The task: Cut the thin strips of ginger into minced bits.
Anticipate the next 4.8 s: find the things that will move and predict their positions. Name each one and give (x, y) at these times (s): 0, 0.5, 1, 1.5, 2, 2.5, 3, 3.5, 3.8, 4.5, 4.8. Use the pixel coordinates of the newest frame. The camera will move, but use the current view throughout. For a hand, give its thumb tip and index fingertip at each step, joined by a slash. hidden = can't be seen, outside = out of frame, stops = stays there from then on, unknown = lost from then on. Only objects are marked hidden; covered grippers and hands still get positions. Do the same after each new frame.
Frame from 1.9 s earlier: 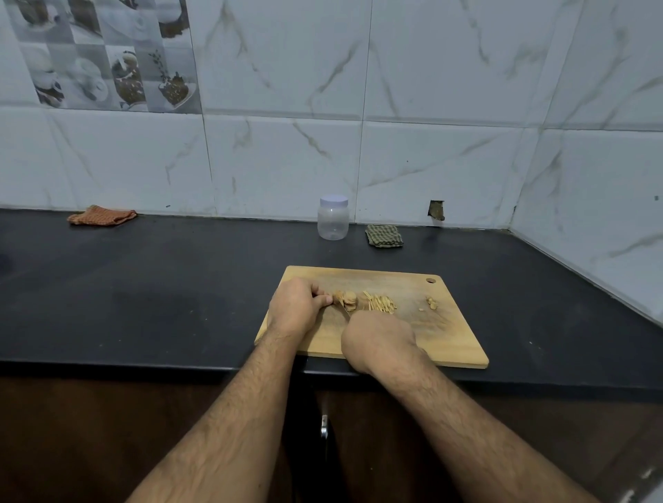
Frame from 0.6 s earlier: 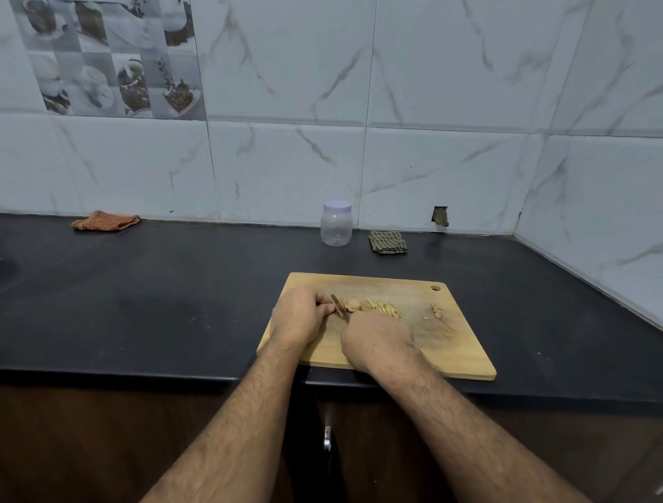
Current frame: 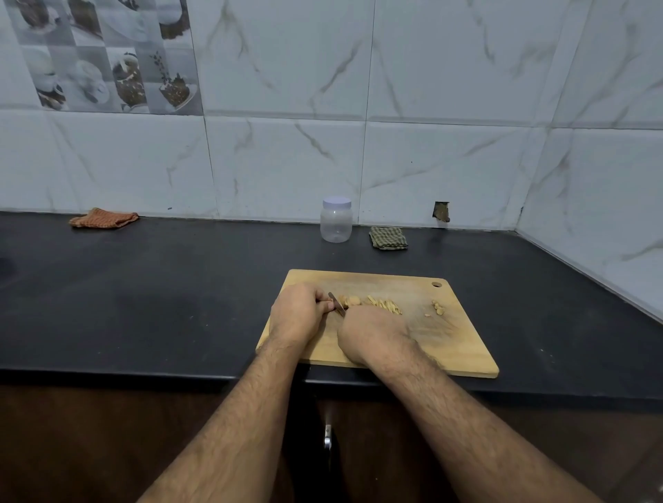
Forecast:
yellow-handled knife: (339, 305) (333, 302) (339, 309) (345, 311) (370, 313) (350, 300) (364, 299) (379, 299) (375, 299) (381, 313) (374, 321)
stack of ginger slices: (352, 301) (352, 301) (352, 301) (352, 301) (352, 306) (336, 295) (338, 292) (340, 290) (340, 294) hidden hidden
left hand: (332, 301)/(332, 307) (327, 300)/(331, 308) (330, 302)/(327, 311) (330, 300)/(328, 304) (346, 311)/(330, 296) (327, 295)/(326, 291) (338, 287)/(336, 279) (342, 293)/(338, 283) (338, 289)/(336, 282) (356, 307)/(360, 314) (355, 316)/(357, 309)
right hand: (354, 324)/(354, 320) (350, 323)/(349, 317) (351, 337)/(344, 318) (362, 336)/(362, 336) (385, 329)/(389, 335) (356, 316)/(359, 321) (365, 310)/(369, 329) (380, 314)/(378, 332) (375, 313)/(374, 324) (395, 338)/(375, 307) (387, 336)/(367, 302)

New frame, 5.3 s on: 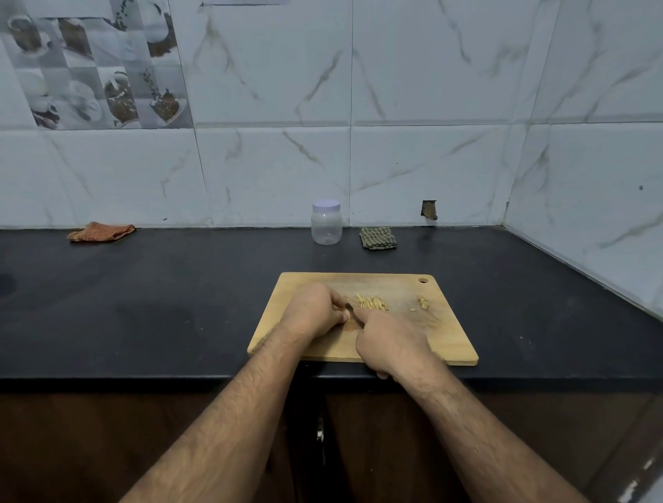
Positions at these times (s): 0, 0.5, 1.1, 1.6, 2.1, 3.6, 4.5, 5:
right hand: (370, 334)/(350, 307) (366, 332)/(347, 308) (379, 358)/(353, 318) (367, 336)/(349, 308) (371, 346)/(349, 314) (375, 356)/(352, 314) (366, 336)/(344, 306) (378, 361)/(353, 318)

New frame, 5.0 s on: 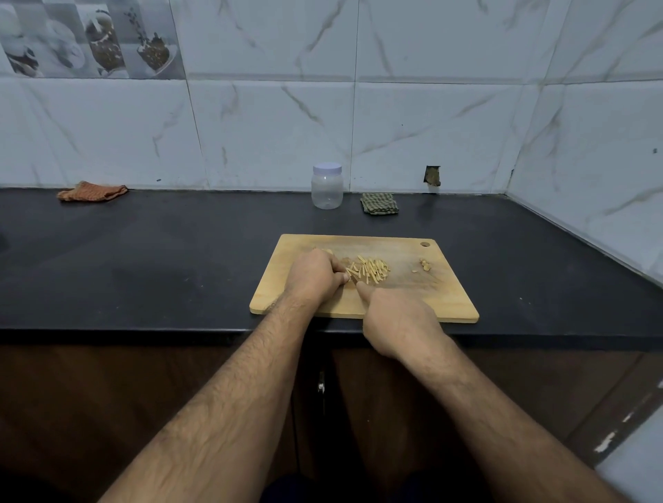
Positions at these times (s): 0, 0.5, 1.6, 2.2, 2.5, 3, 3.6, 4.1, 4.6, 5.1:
yellow-handled knife: (356, 282) (355, 273) (359, 279) (346, 271) (348, 273) (359, 285) (350, 274) (355, 273) (346, 273) (355, 284)
right hand: (381, 317)/(356, 276) (375, 298)/(353, 262) (382, 309)/(359, 270) (371, 294)/(345, 262) (374, 301)/(345, 264) (388, 313)/(360, 273) (371, 296)/(351, 264) (376, 298)/(355, 263) (368, 294)/(344, 261) (386, 313)/(357, 272)

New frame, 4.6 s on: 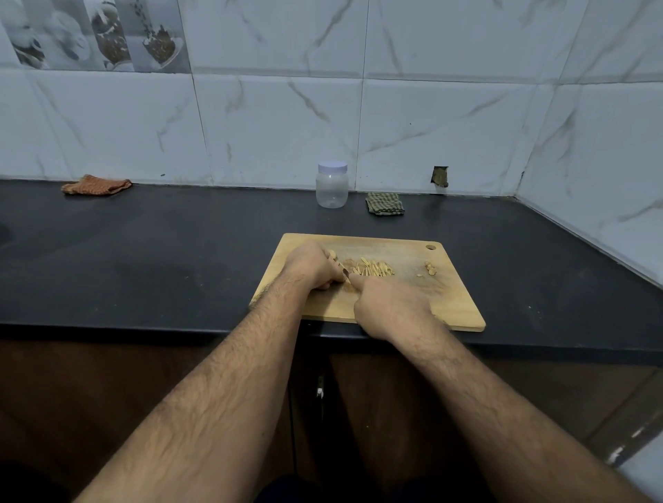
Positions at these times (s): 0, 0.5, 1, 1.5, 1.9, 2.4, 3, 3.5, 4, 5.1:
yellow-handled knife: (348, 276) (357, 288) (356, 280) (350, 277) (348, 277) (356, 289) (366, 274) (354, 279) (361, 270) (355, 264)
left hand: (344, 277)/(336, 275) (345, 278)/(338, 274) (345, 278)/(338, 275) (342, 278)/(336, 277) (344, 277)/(337, 275) (345, 276)/(340, 276) (340, 277)/(336, 275) (317, 258)/(323, 267) (311, 252)/(315, 248) (331, 253)/(326, 247)
right hand: (370, 298)/(346, 263) (388, 319)/(359, 276) (383, 303)/(356, 269) (372, 300)/(348, 268) (373, 299)/(346, 268) (391, 323)/(359, 279) (388, 295)/(367, 259) (378, 297)/(355, 275) (377, 286)/(362, 271) (358, 275)/(360, 267)

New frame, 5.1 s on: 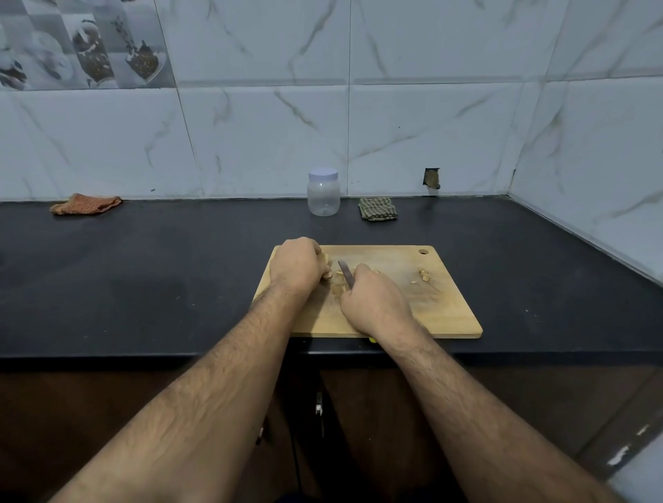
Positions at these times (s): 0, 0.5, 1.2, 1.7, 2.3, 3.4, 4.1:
yellow-handled knife: (348, 276) (348, 275) (350, 296) (356, 295) (345, 288) (342, 288) (353, 298)
stack of ginger slices: (325, 268) (325, 270) (331, 282) (338, 292) stops
left hand: (324, 265)/(319, 258) (319, 254)/(318, 244) (324, 277)/(323, 282) (330, 290)/(324, 296) (340, 291)/(338, 284) stops
right hand: (352, 288)/(354, 278) (353, 289)/(354, 279) (368, 311)/(343, 284) (373, 314)/(349, 283) (368, 309)/(343, 281) (365, 310)/(342, 279) (384, 328)/(352, 289)

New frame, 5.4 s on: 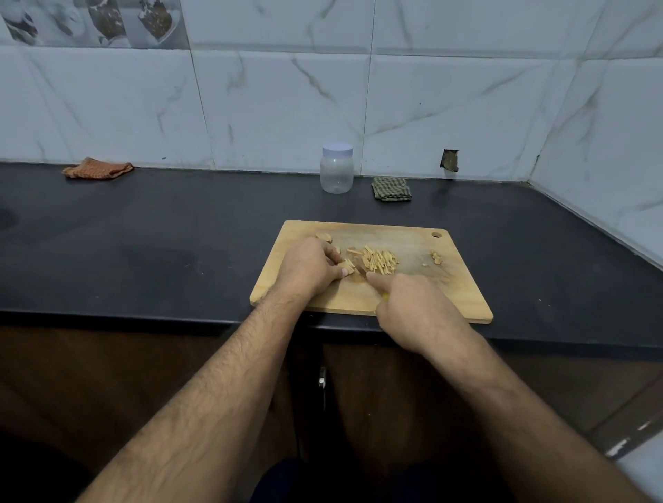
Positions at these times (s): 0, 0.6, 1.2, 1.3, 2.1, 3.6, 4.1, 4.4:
yellow-handled knife: (364, 273) (348, 265) (355, 268) (351, 266) (359, 279) (348, 268) (346, 269) (361, 283)
left hand: (348, 267)/(341, 259) (346, 267)/(342, 261) (336, 264)/(339, 264) stops
right hand: (392, 303)/(364, 263) (370, 288)/(346, 255) (381, 294)/(356, 258) (375, 291)/(351, 257) (390, 305)/(359, 266) (377, 294)/(348, 258) (373, 294)/(345, 258) (390, 310)/(360, 271)

